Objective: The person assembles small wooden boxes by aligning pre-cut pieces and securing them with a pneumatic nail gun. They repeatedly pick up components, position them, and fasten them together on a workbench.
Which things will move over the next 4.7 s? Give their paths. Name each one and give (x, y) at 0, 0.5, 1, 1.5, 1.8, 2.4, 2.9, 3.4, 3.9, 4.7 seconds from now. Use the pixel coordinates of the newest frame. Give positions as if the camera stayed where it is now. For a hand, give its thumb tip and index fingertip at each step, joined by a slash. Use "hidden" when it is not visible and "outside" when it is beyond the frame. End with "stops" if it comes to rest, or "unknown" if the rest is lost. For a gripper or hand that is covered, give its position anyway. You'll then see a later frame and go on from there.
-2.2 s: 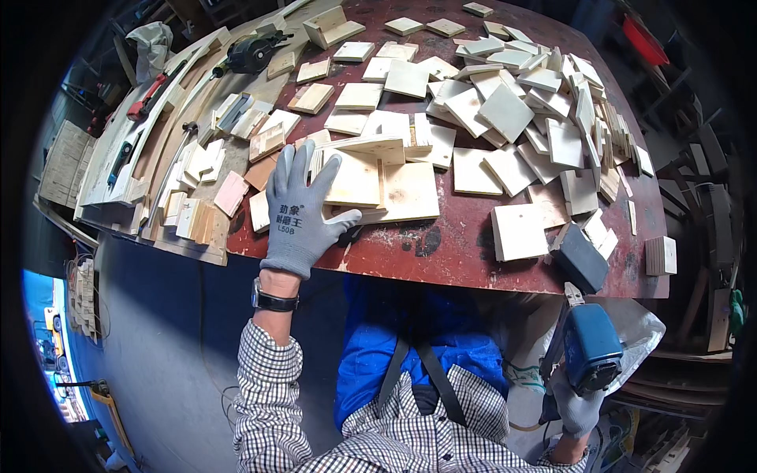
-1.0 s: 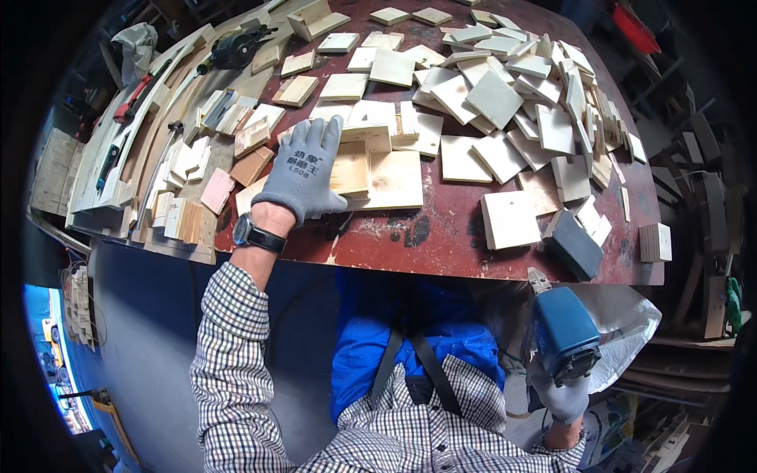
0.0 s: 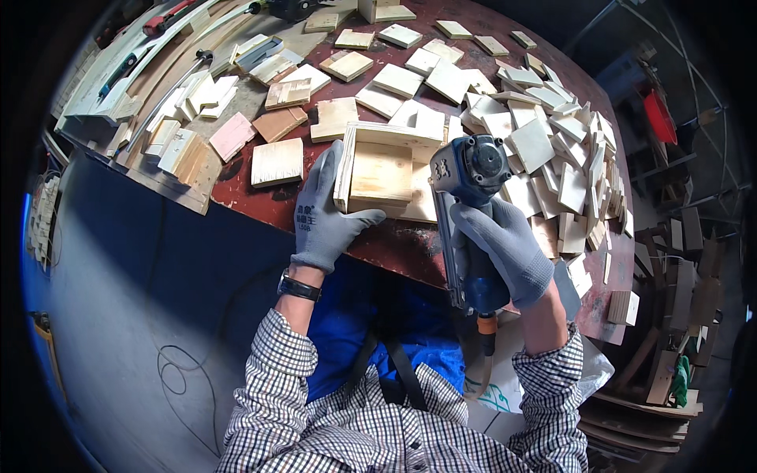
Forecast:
blue pneumatic nail gun: (468, 207) (463, 202) (461, 190) (482, 194) (504, 190) (523, 196) (585, 284) (583, 312) (523, 238) (441, 169)
left hand: (381, 214)/(337, 146) (377, 209)/(344, 152) (371, 207)/(341, 154) (367, 204)/(338, 151) (365, 203)/(334, 149) (369, 202)/(338, 149) (368, 201)/(334, 149) (362, 194)/(328, 145) (367, 198)/(334, 148) (377, 200)/(345, 151)
right hand: (460, 213)/(454, 224) (451, 205)/(447, 219) (444, 195)/(441, 209) (463, 216)/(459, 213) (483, 210)/(476, 214) (508, 208)/(498, 215) (579, 306)/(571, 285) (571, 340)/(573, 313) (506, 262)/(497, 259) (426, 176)/(433, 182)

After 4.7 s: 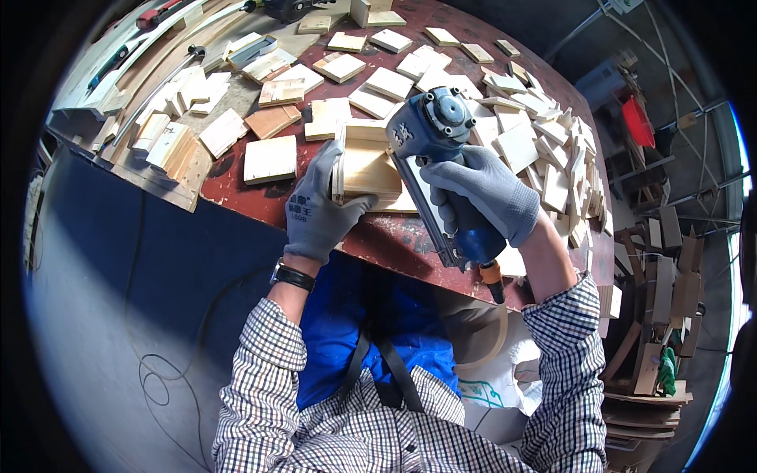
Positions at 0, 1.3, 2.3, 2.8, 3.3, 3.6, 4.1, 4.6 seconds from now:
blue pneumatic nail gun: (440, 166) (584, 351) (564, 342) (569, 334) (537, 239) (467, 151) (461, 159) (461, 149)
pale wood square: hidden (459, 206) (362, 160) (369, 162) stops
left hand: (370, 199)/(342, 148) (434, 238)/(452, 178) (345, 187)/(352, 156) (368, 199)/(333, 134) (384, 190)/(358, 175) (382, 188)/(356, 177) (382, 183)/(349, 174) (381, 182)/(323, 141)
right hand: (427, 172)/(431, 179) (573, 372)/(572, 352) (548, 367)/(551, 354) (557, 362)/(558, 349) (531, 268)/(521, 261) (455, 156)/(460, 167) (428, 125)/(443, 147) (434, 131)/(453, 152)

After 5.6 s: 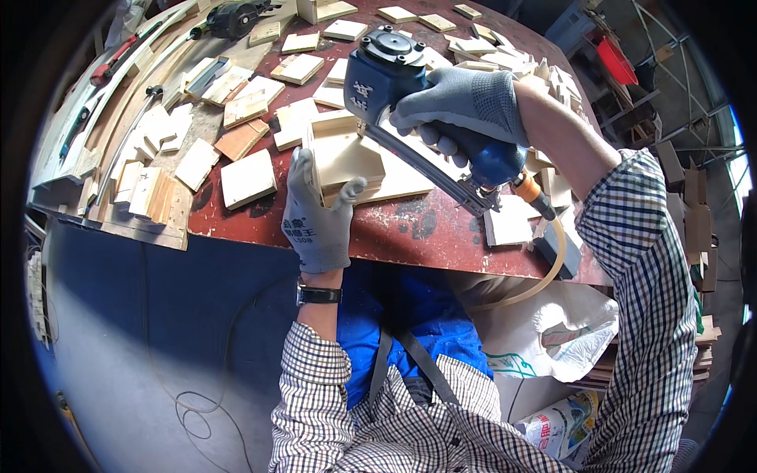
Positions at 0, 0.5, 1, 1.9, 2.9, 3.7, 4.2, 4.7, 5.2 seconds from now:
blue pneumatic nail gun: (423, 118) (428, 115) (421, 131) (404, 142) (530, 351) (521, 353) (518, 352) (537, 346) (520, 353)
left hand: (369, 182)/(310, 155) (364, 183)/(308, 155) (366, 184)/(311, 157) (364, 186)/(309, 158) (365, 195)/(386, 157) (342, 182)/(357, 162) (336, 185)/(355, 160) (365, 181)/(275, 150) (350, 180)/(300, 158)
right hand: (402, 125)/(418, 136) (404, 125)/(421, 138) (392, 142)/(413, 152) (377, 159)/(399, 168) (512, 376)/(514, 352) (502, 382)/(515, 351) (506, 377)/(510, 356) (514, 375)/(522, 354) (501, 385)/(505, 361)

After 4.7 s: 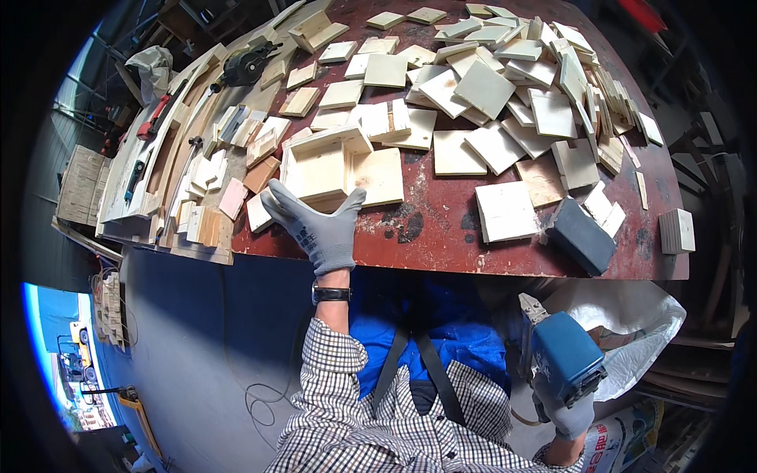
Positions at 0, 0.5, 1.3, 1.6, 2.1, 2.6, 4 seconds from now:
blue pneumatic nail gun: (562, 355) (541, 361) (539, 366) (547, 361) (543, 356) (536, 365) (538, 362)
pale wood square: (506, 210) (506, 210) (505, 208) (493, 218) (333, 199) (322, 186) (322, 186)
whitish wood square: hidden hidden hidden hidden (484, 227) (493, 229) (431, 175)
left hand: (357, 193)/(268, 186) (345, 196)/(290, 187) (495, 243)/(502, 187) (485, 260)/(493, 192) (345, 238)/(331, 175) (479, 264)/(492, 206) (445, 190)/(420, 168)
right hand: (531, 386)/(543, 363) (516, 397)/(520, 370) (518, 397)/(526, 376) (522, 393)/(529, 367) (516, 384)/(524, 363) (511, 401)/(510, 373) (512, 389)/(525, 369)

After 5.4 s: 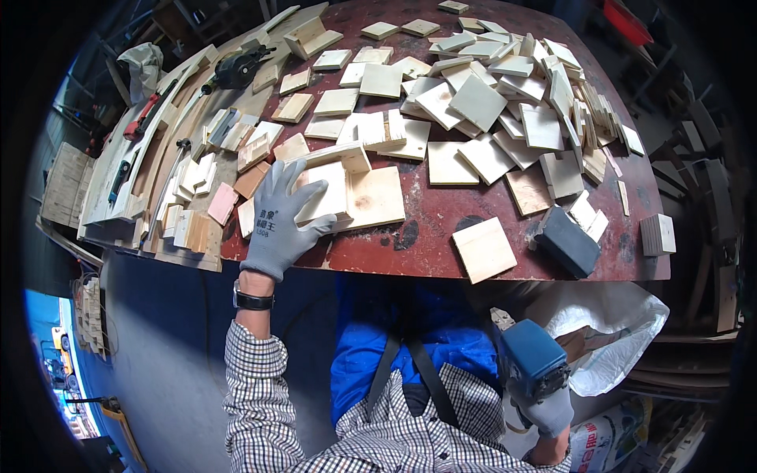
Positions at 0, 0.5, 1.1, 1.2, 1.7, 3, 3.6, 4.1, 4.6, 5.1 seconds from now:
blue pneumatic nail gun: (530, 357) (529, 357) (548, 364) (544, 365) (537, 358) (542, 359) (528, 358) (594, 315) (620, 205) (623, 209)
tan grained wood square: (484, 250) (484, 250) (491, 245) (485, 249) (323, 183) (315, 185) (322, 183) stops
left hand: (334, 215)/(322, 184) (326, 220)/(296, 169) (496, 278)/(499, 238) (486, 280)/(492, 241) (325, 211)/(322, 156) (324, 214)/(302, 179) (350, 202)/(320, 157) (346, 202)/(334, 153) (341, 203)/(334, 156) (329, 225)/(323, 160)
right hand: (505, 387)/(513, 370) (510, 388)/(516, 366) (523, 393)/(531, 372) (521, 392)/(529, 372) (519, 384)/(525, 365) (521, 387)/(527, 368) (504, 387)/(511, 366) (577, 346)/(576, 329) (612, 220)/(630, 212) (609, 221)/(631, 205)

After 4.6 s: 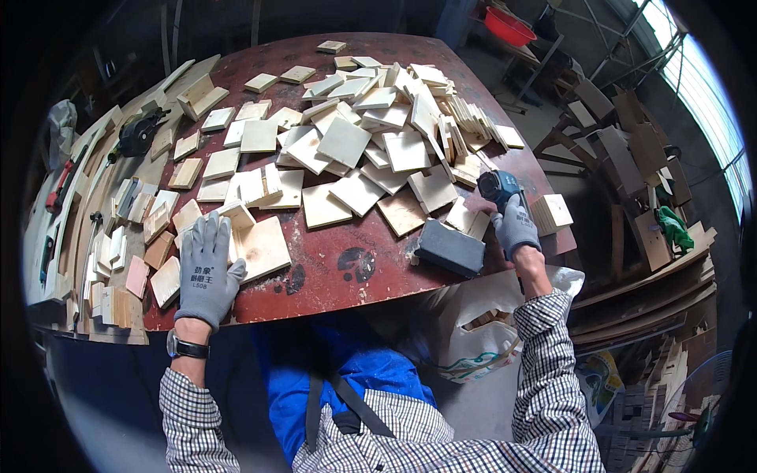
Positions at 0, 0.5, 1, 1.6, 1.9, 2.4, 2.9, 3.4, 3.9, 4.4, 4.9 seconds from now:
tan grained wood square: (221, 242) (221, 242) (221, 242) (221, 242) (221, 242) (221, 242) (221, 242) (212, 250) (205, 243) (205, 240) (215, 255)
left hand: (234, 263)/(220, 220) (228, 285)/(211, 225) (210, 292)/(195, 229) (212, 291)/(193, 232) (214, 293)/(194, 236) (215, 292)/(198, 238) (219, 287)/(201, 236) (225, 280)/(206, 233) (213, 273)/(200, 235) (201, 273)/(193, 238) (231, 299)/(210, 252)
right hand: (495, 214)/(513, 202) (493, 216)/(513, 195) (502, 229)/(518, 206) (428, 273)/(441, 235) (407, 283)/(412, 242) (355, 290)/(353, 259) (318, 228)/(335, 207) (339, 226)/(345, 205) (335, 228)/(340, 211) (330, 233)/(338, 215) (333, 241)/(339, 219)

